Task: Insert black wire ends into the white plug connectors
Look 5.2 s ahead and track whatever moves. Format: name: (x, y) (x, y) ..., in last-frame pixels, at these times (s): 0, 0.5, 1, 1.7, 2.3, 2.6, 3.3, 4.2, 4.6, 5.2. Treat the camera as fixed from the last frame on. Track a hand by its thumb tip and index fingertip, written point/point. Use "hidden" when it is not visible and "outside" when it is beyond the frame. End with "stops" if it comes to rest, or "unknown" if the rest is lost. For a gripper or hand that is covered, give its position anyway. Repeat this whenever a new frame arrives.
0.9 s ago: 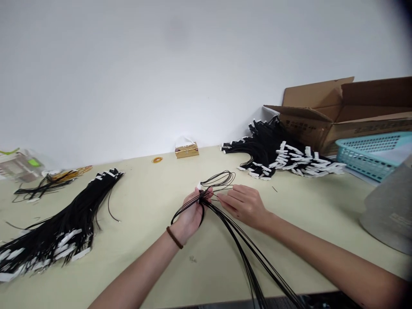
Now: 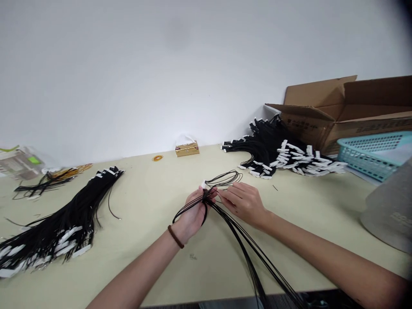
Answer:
black wire harness with white plug connectors: (207, 196) (207, 196) (206, 196) (207, 196) (208, 198) (211, 199) (213, 202) (210, 199) (210, 198) (206, 195)
left hand: (207, 186)/(212, 189) (206, 186)/(211, 189) (206, 186)/(211, 188) (205, 185)/(211, 188) (206, 185)/(212, 191) (211, 186)/(216, 193) (214, 189)/(218, 195) (212, 190)/(220, 194) (211, 190)/(218, 192) (208, 186)/(214, 189)
right hand: (221, 194)/(221, 196) (222, 194)/(222, 198) (222, 194)/(223, 199) (222, 194)/(222, 198) (222, 193)/(223, 199) (221, 192)/(222, 196) (222, 195)/(220, 199) (224, 187)/(226, 189) (223, 195)/(212, 189) (221, 198)/(212, 192)

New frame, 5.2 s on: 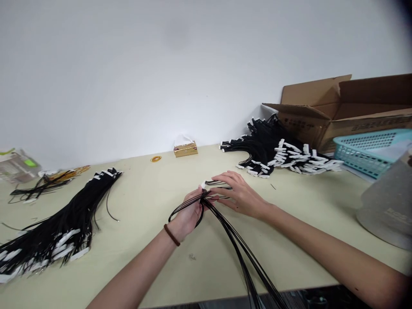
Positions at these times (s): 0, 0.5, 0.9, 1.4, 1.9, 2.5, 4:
right hand: (219, 199)/(211, 193) (220, 198)/(208, 198) (217, 204)/(208, 205) (215, 206)/(211, 209) (215, 205)/(211, 206) (218, 197)/(207, 197) (219, 193)/(221, 199)

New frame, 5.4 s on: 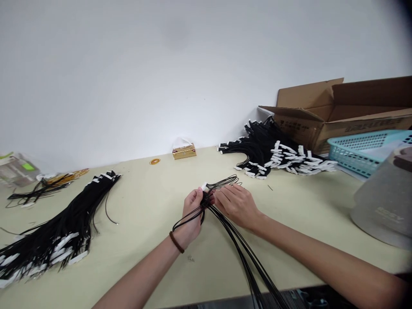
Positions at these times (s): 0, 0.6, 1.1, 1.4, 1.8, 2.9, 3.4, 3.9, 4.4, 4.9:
black wire harness with white plug connectors: (207, 198) (207, 199) (209, 201) (209, 202) (209, 202) (208, 199) (203, 195) (204, 197) (206, 198) (195, 194)
left hand: (205, 187)/(210, 194) (204, 187)/(209, 194) (204, 188)/(209, 197) (203, 189)/(209, 197) (205, 189)/(209, 197) (208, 188)/(215, 192) (204, 188)/(208, 193) (203, 188)/(206, 192) (205, 189)/(207, 193) (193, 184)/(199, 188)
right hand: (216, 195)/(220, 201) (215, 195)/(220, 202) (216, 197)/(221, 203) (216, 197)/(219, 201) (216, 198)/(219, 201) (217, 194)/(216, 194) (237, 172)/(238, 169) (217, 205)/(211, 207) (215, 202)/(208, 202) (236, 168)/(233, 175)

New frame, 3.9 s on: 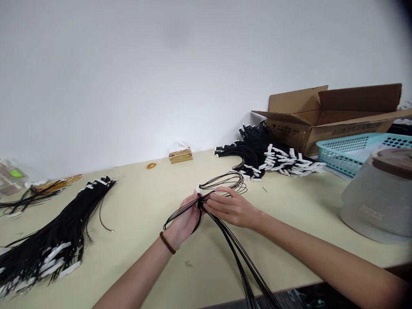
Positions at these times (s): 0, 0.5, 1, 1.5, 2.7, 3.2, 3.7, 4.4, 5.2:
black wire harness with white plug connectors: (201, 201) (202, 201) (192, 197) (194, 201) (204, 203) (205, 203) (205, 203) (207, 204) (204, 203)
left hand: (200, 191)/(202, 196) (202, 193)/(203, 196) (189, 188)/(196, 191) (192, 191)/(200, 194) (203, 193)/(209, 197) (204, 193)/(209, 198) (204, 194)/(210, 198) (206, 194)/(211, 200) (204, 195)/(207, 197)
right hand: (213, 208)/(208, 210) (212, 205)/(205, 206) (231, 171)/(228, 178) (234, 174)/(230, 173) (215, 198)/(215, 202) (215, 199)/(216, 203) (216, 199)/(216, 204) (215, 199)/(209, 200) (214, 204)/(207, 202)

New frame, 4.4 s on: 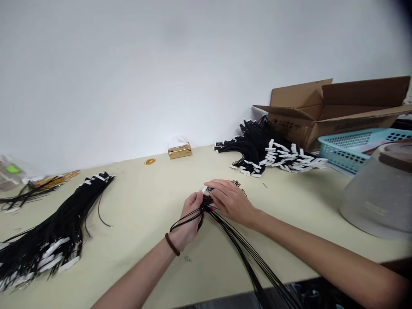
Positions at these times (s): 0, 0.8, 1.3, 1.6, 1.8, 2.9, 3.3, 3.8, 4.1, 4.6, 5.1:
black wire harness with white plug connectors: (207, 201) (203, 199) (204, 200) (206, 201) (203, 199) (199, 198) (200, 198) (201, 198) (202, 198) (203, 199) (207, 201)
left hand: (206, 190)/(211, 196) (204, 191)/(206, 193) (207, 193)/(206, 197) (208, 195)/(205, 198) (205, 192)/(205, 197) (199, 187)/(206, 192) (200, 187)/(206, 192) (197, 186)/(207, 190) (198, 187)/(208, 190) (202, 188)/(208, 191) (208, 191)/(211, 197)
right hand: (214, 196)/(209, 197) (213, 201)/(207, 199) (210, 207)/(206, 207) (211, 208)/(210, 211) (211, 207)/(204, 208) (216, 193)/(219, 198) (216, 195)/(219, 200) (216, 194)/(218, 199) (217, 194)/(218, 199) (215, 194)/(217, 197) (214, 196)/(213, 199)

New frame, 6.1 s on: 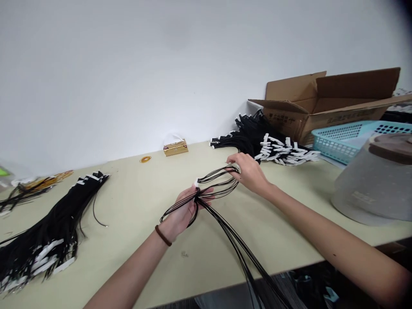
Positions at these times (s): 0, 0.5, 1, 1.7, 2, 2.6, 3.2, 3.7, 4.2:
black wire harness with white plug connectors: (198, 194) (195, 193) (200, 195) (193, 191) (190, 191) (196, 194) stops
left hand: (198, 186)/(205, 190) (195, 184)/(201, 189) (199, 186)/(201, 191) (191, 181)/(199, 186) (189, 182)/(193, 188) (194, 184)/(202, 188) stops
right hand: (229, 168)/(228, 164) (226, 174)/(216, 171) (210, 197)/(203, 198) (212, 189)/(205, 189) (248, 149)/(244, 154) (211, 192)/(210, 192) (211, 191)/(212, 192) stops

